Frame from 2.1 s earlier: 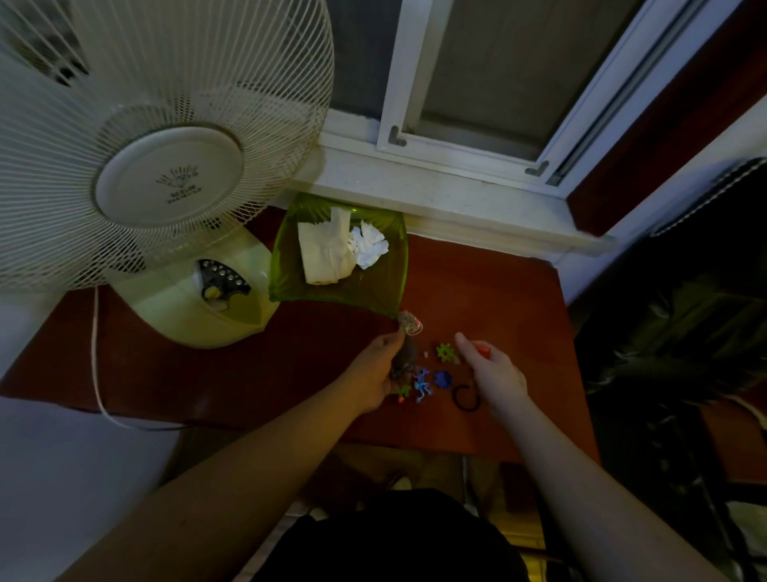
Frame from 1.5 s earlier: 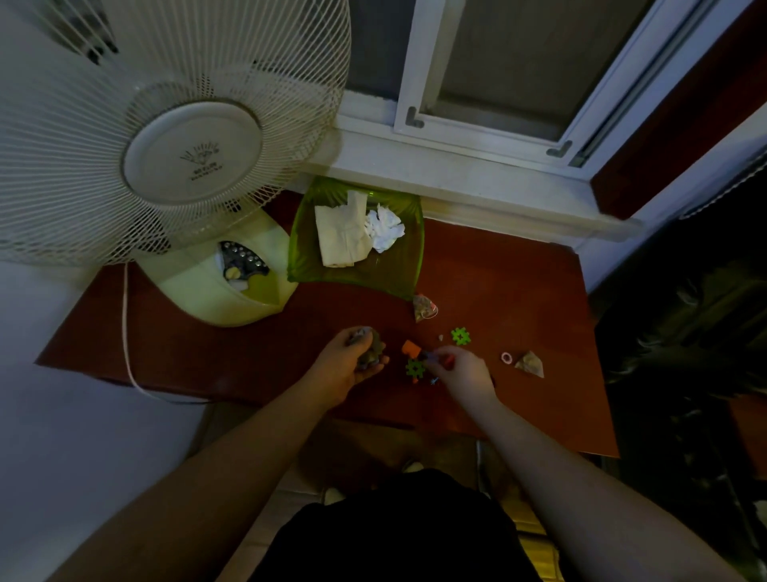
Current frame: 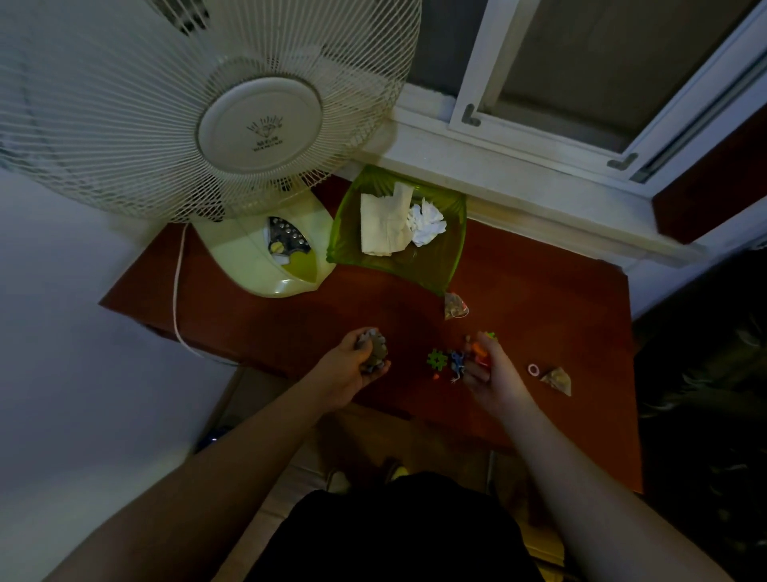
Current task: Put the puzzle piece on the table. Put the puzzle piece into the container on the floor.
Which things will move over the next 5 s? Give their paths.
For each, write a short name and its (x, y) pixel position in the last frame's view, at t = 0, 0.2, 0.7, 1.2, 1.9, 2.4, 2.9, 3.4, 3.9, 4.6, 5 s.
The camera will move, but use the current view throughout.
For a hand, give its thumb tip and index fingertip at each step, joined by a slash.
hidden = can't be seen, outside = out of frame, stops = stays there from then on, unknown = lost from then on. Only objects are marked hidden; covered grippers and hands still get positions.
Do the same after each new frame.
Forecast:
gray round toothed puzzle piece: (373, 349) (350, 350) (233, 435) (170, 481) (183, 473) (196, 461) (218, 449) (218, 449) (218, 449) hidden hidden
red block: (482, 359) (457, 355) (358, 374) (251, 394) hidden hidden (216, 397) (220, 402) (300, 373) (537, 385) (533, 380)
orange block: (478, 349) (454, 348) (331, 349) (237, 386) (203, 400) (219, 407) (205, 402) (207, 406) (286, 373) (527, 385) (523, 380)
left hand: (372, 342)/(378, 331) (355, 347)/(359, 331) (220, 437)/(224, 428) (132, 483)/(131, 487) (158, 470)/(148, 477) (182, 459)/(174, 466) (175, 462)/(173, 463) (159, 475)/(162, 472) (174, 406)/(183, 403) (421, 374)/(425, 365) (438, 360)/(441, 343)
right hand: (476, 336)/(471, 343) (447, 334)/(447, 337) (318, 339)/(315, 343) (223, 374)/(221, 375) (192, 389)/(194, 388) (210, 399)/(212, 397) (194, 409)/(196, 406) (191, 416)/(197, 408) (267, 373)/(275, 368) (510, 382)/(514, 377) (507, 372)/(511, 372)

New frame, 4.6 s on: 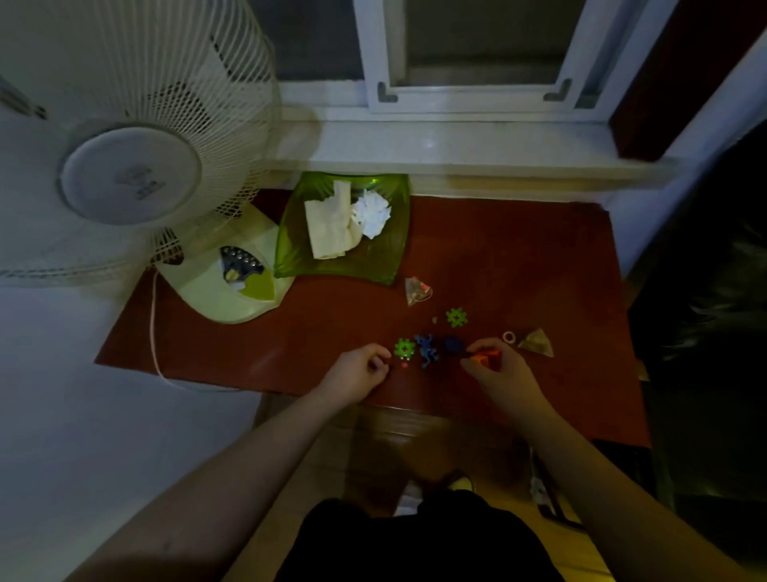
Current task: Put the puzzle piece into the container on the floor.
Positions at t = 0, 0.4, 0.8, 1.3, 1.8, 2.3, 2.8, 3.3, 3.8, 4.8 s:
red block: (491, 356) (492, 351) (489, 345) (489, 357) (510, 353) (513, 344) hidden hidden hidden hidden
orange block: (479, 359) (480, 354) (478, 345) (478, 355) (489, 363) (494, 358) hidden hidden hidden (481, 333)
green gear-shaped puzzle piece: (457, 317) (457, 317) (457, 317) (457, 317) (457, 317) (457, 317) (457, 317) (456, 315) (454, 317) (476, 311)
blue branched puzzle piece: (427, 349) (427, 349) (427, 349) (427, 349) (427, 349) (427, 349) (427, 349) (424, 344) (421, 340) (420, 314)
pyramid tea bag: (417, 290) (417, 290) (417, 290) (417, 290) (421, 292) (425, 295) hidden hidden hidden (409, 332)
left hand: (384, 368)/(389, 357) (404, 349)/(407, 331) (406, 350)/(404, 333) (408, 311)/(421, 297) (420, 299)/(426, 263) (424, 297)/(414, 288) (426, 327)/(428, 319) (431, 342)/(423, 330) (429, 350)/(421, 327) (419, 310)/(426, 301)
right hand: (463, 359)/(468, 353) (463, 349)/(468, 347) (463, 336)/(470, 336) (462, 347)/(468, 346) (487, 339)/(486, 342) (491, 331)/(490, 338) (474, 319)/(472, 316) (456, 318)/(472, 305) (450, 319)/(464, 312) (474, 312)/(468, 315)

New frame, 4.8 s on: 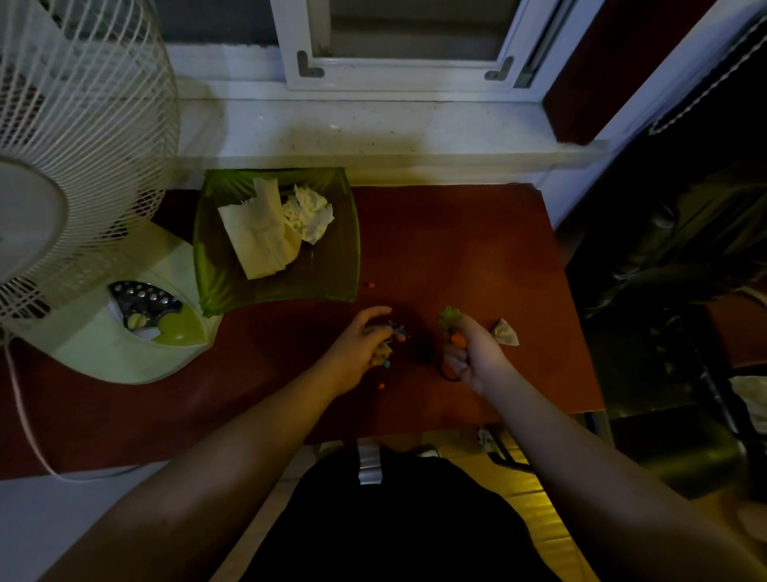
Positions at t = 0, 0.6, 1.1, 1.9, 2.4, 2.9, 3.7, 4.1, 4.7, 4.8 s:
orange block: (458, 341) (466, 352) (461, 361) (444, 350) (479, 354) (558, 417) outside outside outside outside
green gear-shaped puzzle piece: hidden (369, 340) hidden hidden (381, 322) (446, 354) (683, 547) outside outside outside
green gear-shaped puzzle piece: (449, 318) (458, 328) (459, 334) (438, 332) (472, 334) (560, 395) outside outside outside outside
blue branched puzzle piece: (393, 332) (376, 331) (395, 336) hidden hidden hidden hidden hidden hidden hidden
pyramid tea bag: (381, 352) (375, 342) (378, 338) (384, 317) (393, 312) (461, 353) (713, 551) outside outside outside
left hand: (390, 327)/(394, 315) (380, 316)/(384, 326) (376, 301)/(386, 324) (382, 296)/(392, 311) (398, 288)/(401, 309) (471, 334)/(484, 334) (723, 523)/(742, 549) outside outside outside
right hand: (447, 320)/(442, 324) (453, 332)/(451, 337) (449, 334)/(447, 335) (434, 323)/(429, 328) (474, 322)/(466, 330) (564, 385)/(554, 385) outside outside outside outside

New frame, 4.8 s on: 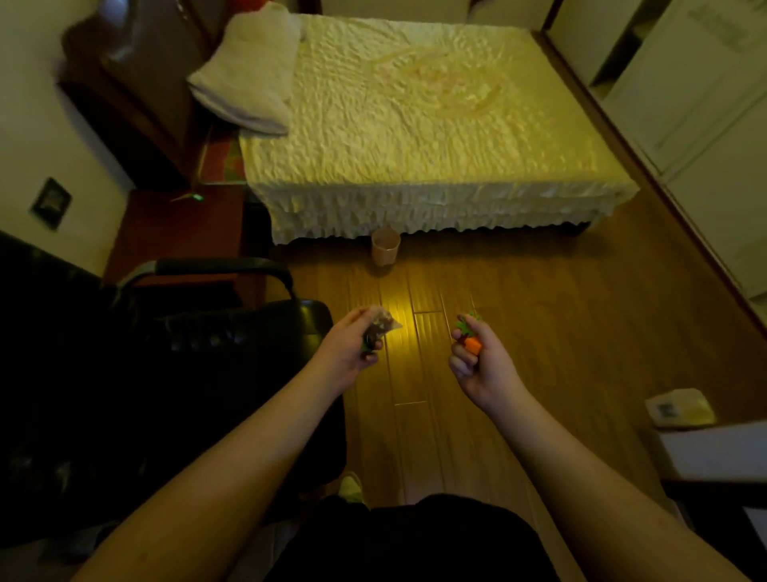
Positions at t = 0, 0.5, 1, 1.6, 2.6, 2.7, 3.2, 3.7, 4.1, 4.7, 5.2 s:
orange block: (472, 346) (473, 289) (494, 207) (463, 149) (436, 177) (435, 185) (441, 188) (437, 174) (451, 154) (542, 138) (641, 186)
green gear-shaped puzzle piece: (368, 344) (381, 291) (409, 214) hidden hidden hidden hidden hidden (414, 147) hidden hidden
green gear-shaped puzzle piece: (464, 329) (465, 275) (486, 196) (457, 141) (432, 173) (431, 181) (437, 184) (433, 170) (448, 148) (544, 129) (646, 177)
blue branched puzzle piece: hidden hidden hidden hidden hidden hidden (383, 211) (399, 185) (417, 147) (513, 117) (602, 148)
pyramid tea bag: (385, 324) (392, 279) (415, 202) (402, 157) (393, 203) (393, 208) (394, 210) hidden hidden hidden hidden
left hand: (375, 311)/(384, 314) (379, 267)/(394, 270) (407, 194)/(416, 195) (393, 150)/(397, 156) (388, 199)/(389, 200) (388, 205)/(389, 205) (388, 208)/(385, 211) (407, 185)/(404, 183) (427, 147)/(423, 149) (529, 99)/(518, 122) (608, 143)/(610, 152)
right hand: (464, 319)/(459, 324) (468, 265)/(460, 268) (487, 188)/(480, 193) (457, 135)/(454, 138) (431, 169)/(429, 173) (431, 176)/(428, 181) (437, 180)/(435, 184) (433, 167)/(431, 168) (450, 145)/(445, 147) (546, 128)/(541, 128) (648, 174)/(641, 176)

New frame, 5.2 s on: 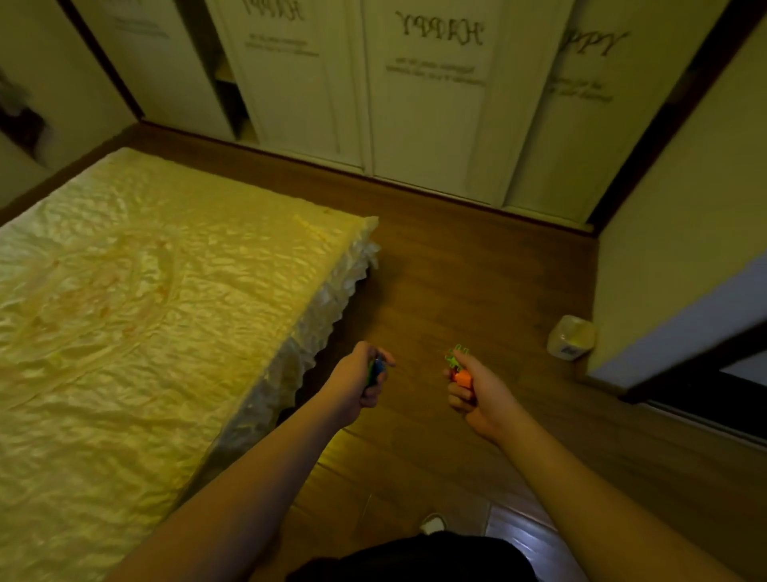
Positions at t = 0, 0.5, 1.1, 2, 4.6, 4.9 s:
orange block: (463, 378) (560, 391) (613, 369) (669, 319) hidden (569, 340)
green gear-shaped puzzle piece: hidden (503, 355) (573, 298) (674, 246) (562, 305) (564, 312)
green gear-shaped puzzle piece: (454, 360) (570, 367) (624, 337) (685, 287) hidden (580, 334)
blue branched puzzle piece: (376, 368) (508, 357) (580, 298) (679, 249) (566, 304) (563, 309)
left hand: (373, 354)/(390, 366) (517, 317)/(515, 356) (580, 291)/(595, 293) (671, 248)/(675, 246) (560, 307)/(560, 307) (562, 313)/(561, 313)
right hand: (452, 354)/(449, 363) (582, 359)/(574, 363) (634, 314)/(625, 318) (705, 263)/(700, 265) unknown

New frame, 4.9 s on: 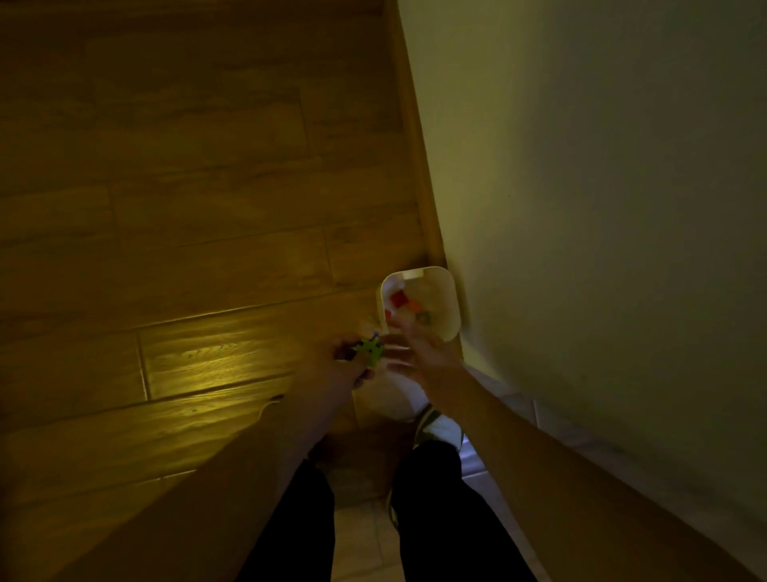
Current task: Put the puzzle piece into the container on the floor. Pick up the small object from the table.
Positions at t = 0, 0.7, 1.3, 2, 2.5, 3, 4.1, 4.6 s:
green gear-shaped puzzle piece: (369, 349) (421, 318) (427, 308) (427, 308) hidden hidden hidden hidden
blue branched puzzle piece: (363, 346) (419, 312) (426, 303) (426, 303) hidden hidden hidden hidden
left hand: (367, 350)/(365, 340) (346, 343)/(352, 339) (296, 476)/(292, 398) unknown
right hand: (397, 318)/(385, 324) (425, 332)/(424, 322) (416, 426)/(412, 389) unknown

